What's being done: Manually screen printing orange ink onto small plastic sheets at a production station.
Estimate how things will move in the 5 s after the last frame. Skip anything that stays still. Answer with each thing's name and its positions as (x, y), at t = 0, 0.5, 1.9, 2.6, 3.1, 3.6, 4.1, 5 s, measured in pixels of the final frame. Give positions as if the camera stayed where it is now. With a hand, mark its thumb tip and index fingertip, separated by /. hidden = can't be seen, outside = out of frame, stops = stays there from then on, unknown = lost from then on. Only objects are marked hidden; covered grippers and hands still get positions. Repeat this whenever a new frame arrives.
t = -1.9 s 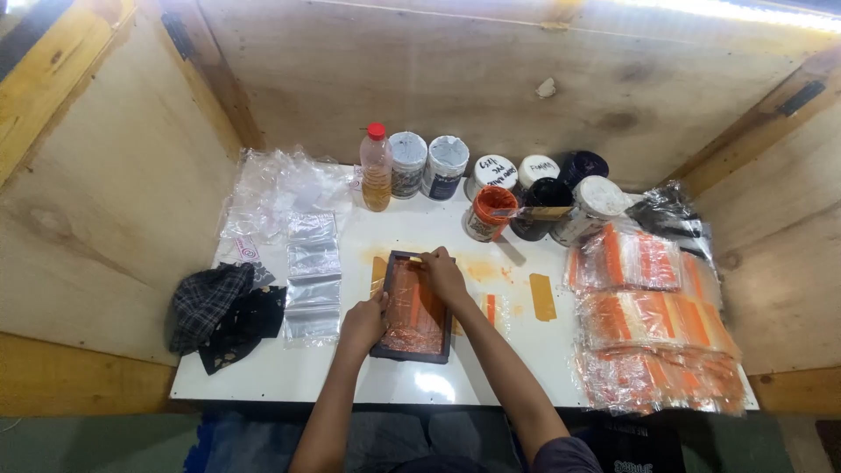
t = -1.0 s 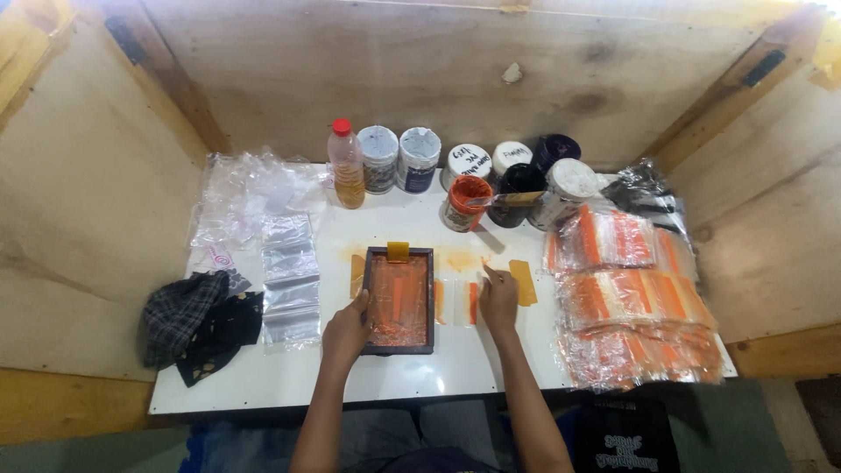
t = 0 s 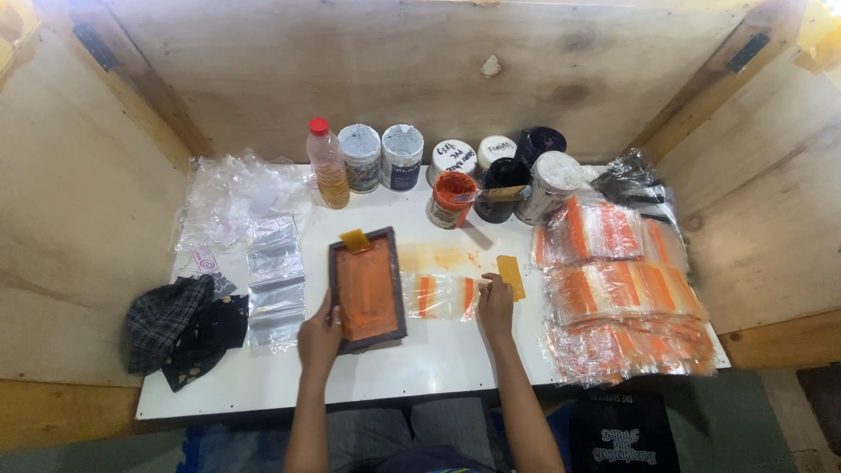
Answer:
dark-framed printing screen with orange ink: (368, 290) (325, 294) (371, 296) stops
small yellow squeegee: (355, 240) (355, 240) (355, 240) (355, 240) (313, 260) (307, 267) (298, 337) (294, 279)
left hand: (337, 313)/(330, 292) (294, 320)/(286, 299) (341, 314)/(336, 294) (335, 291)/(334, 291) (336, 300)/(338, 274) stops
right hand: (484, 285)/(483, 279) (491, 280)/(494, 262) (494, 274)/(492, 258) (478, 265)/(480, 255) (370, 246)/(363, 229) (375, 267)/(368, 264) (384, 327)/(371, 319) (382, 288)/(377, 275)

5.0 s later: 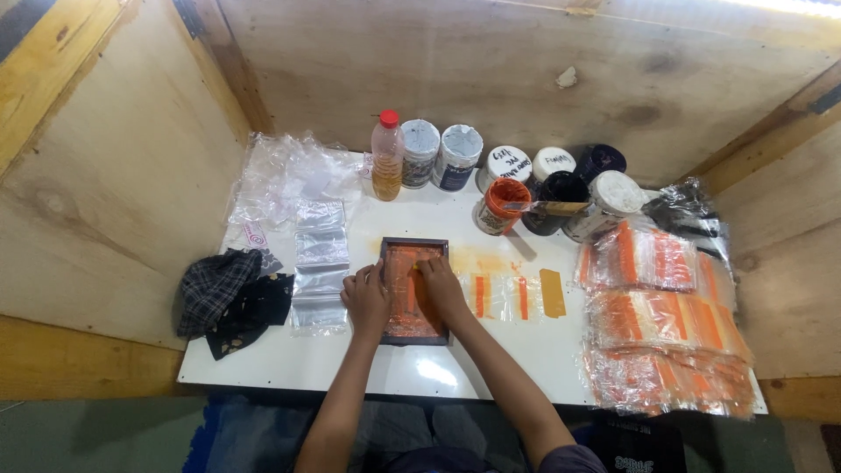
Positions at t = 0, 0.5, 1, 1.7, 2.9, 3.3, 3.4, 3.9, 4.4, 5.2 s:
small yellow squeegee: (418, 269) (415, 294) (404, 249) (405, 314) (414, 311) (422, 249) (419, 255) (418, 313) (416, 258) (408, 316)
right hand: (420, 283)/(418, 269) (416, 311)/(409, 299) (413, 256)/(405, 249) (407, 328)/(402, 314) (412, 321)/(410, 310) (426, 258)/(420, 250) (424, 260)/(419, 254) (417, 319)/(418, 312) (420, 265)/(418, 256) (411, 323)/(405, 312)

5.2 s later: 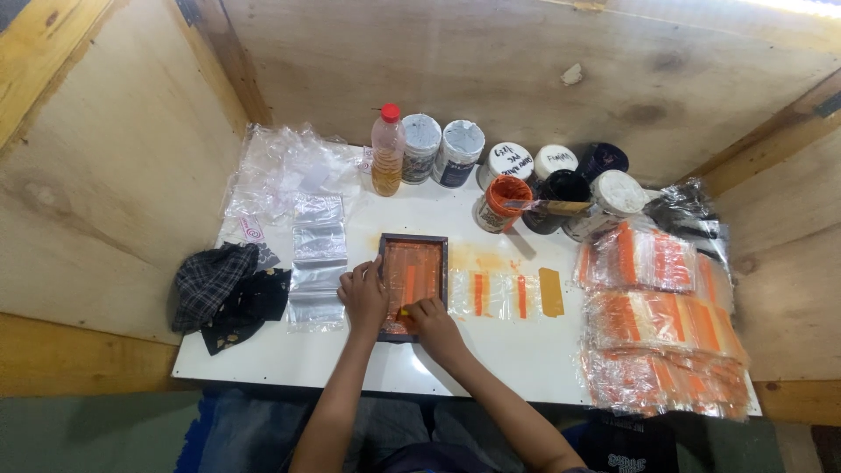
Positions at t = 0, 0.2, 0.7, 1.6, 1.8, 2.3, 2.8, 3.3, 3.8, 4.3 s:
small yellow squeegee: (406, 314) (406, 305) (404, 246) (413, 275) (417, 253) (410, 314) (411, 247) (402, 278) (403, 298) (408, 256)
right hand: (410, 321)/(403, 310) (411, 313)/(403, 305) (412, 249)/(404, 245) (413, 285)/(411, 277) (418, 261)/(418, 254) (413, 323)/(412, 312) (414, 251)/(413, 244) (410, 287)/(401, 276) (406, 310)/(402, 301) (405, 261)/(407, 255)

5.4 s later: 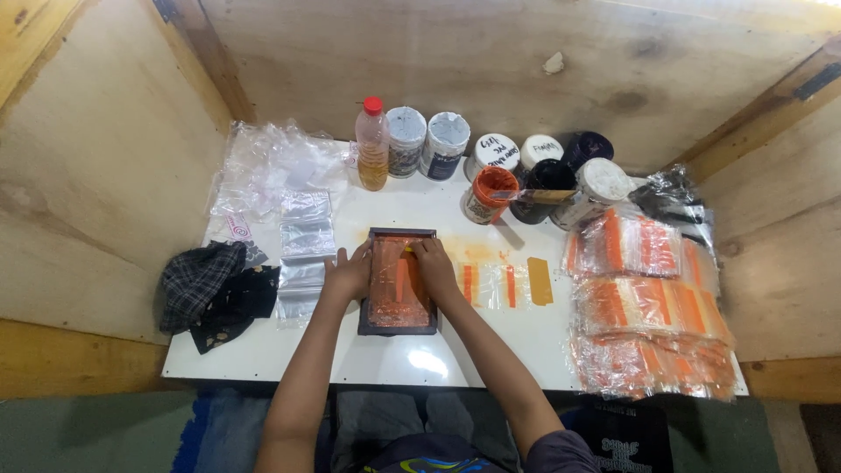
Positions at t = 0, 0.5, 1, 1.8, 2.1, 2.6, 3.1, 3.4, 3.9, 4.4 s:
small yellow squeegee: (409, 250) (402, 302) (409, 250) (404, 306) (416, 240) (410, 279) (409, 295) (404, 237) (398, 283) (402, 273)
left hand: (366, 290)/(371, 253) (363, 305)/(370, 258) (362, 303)/(367, 257) (366, 285)/(371, 258) (366, 277)/(371, 256) (360, 274)/(369, 254) (361, 276)/(368, 256) (365, 277)/(368, 256) (355, 282)/(366, 251) (358, 275)/(367, 254)
right hand: (413, 254)/(411, 247) (405, 310)/(404, 301) (411, 253)/(410, 247) (408, 317)/(403, 313) (424, 244)/(419, 241) (415, 284)/(410, 277) (409, 304)/(408, 296) (409, 242)/(408, 237) (398, 289)/(399, 283) (404, 282)/(401, 274)

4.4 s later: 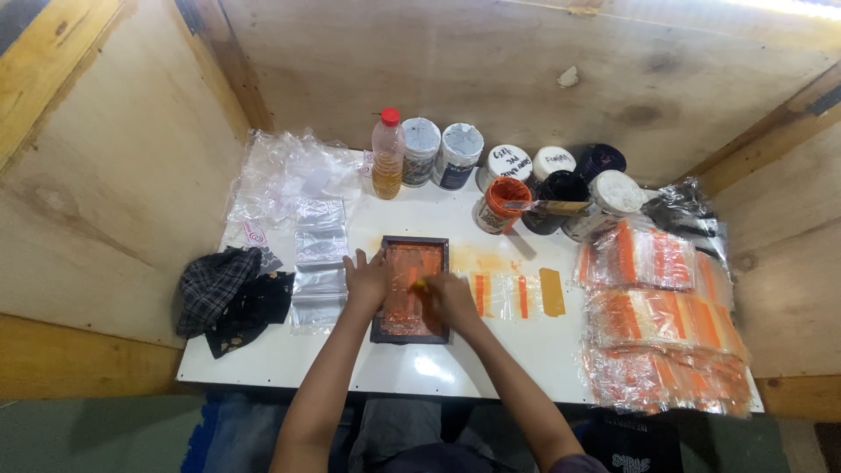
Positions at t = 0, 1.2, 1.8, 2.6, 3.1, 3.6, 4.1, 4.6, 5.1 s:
small yellow squeegee: (419, 285) (413, 311) (400, 249) (411, 273) (413, 267) (412, 316) (407, 248) (403, 315) (403, 251)
right hand: (421, 294)/(418, 285) (416, 320)/(412, 312) (406, 253)/(403, 249) (420, 280)/(414, 271) (422, 273)/(415, 265) (418, 327)/(415, 314) (415, 252)/(411, 249) (411, 325)/(406, 311) (406, 252)/(405, 250)

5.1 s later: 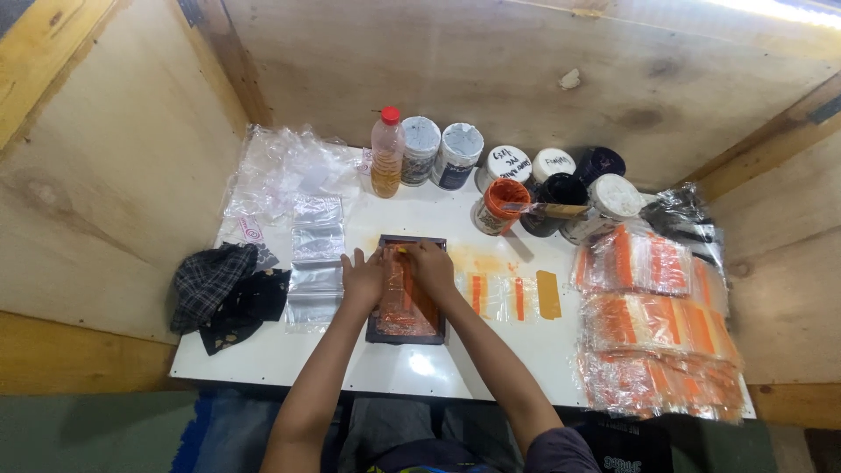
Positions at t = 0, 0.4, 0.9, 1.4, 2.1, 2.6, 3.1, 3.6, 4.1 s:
small yellow squeegee: (403, 250) (390, 263) (400, 316) (410, 252) (410, 313) (422, 251) (420, 316) (429, 269) (417, 278)
left hand: (369, 285)/(381, 266) (369, 290)/(381, 265) (372, 300)/(379, 264) (371, 314)/(380, 285) (366, 314)/(380, 282) (373, 317)/(380, 290) (382, 316)/(384, 287) (379, 317)/(388, 284) (380, 311)/(392, 284)
right hand: (406, 251)/(405, 249) (395, 272)/(395, 261) (404, 322)/(403, 311) (410, 258)/(411, 251) (411, 318)/(409, 310) (426, 256)/(421, 251) (420, 324)/(420, 314) (434, 272)/(431, 267) (420, 287)/(418, 276)

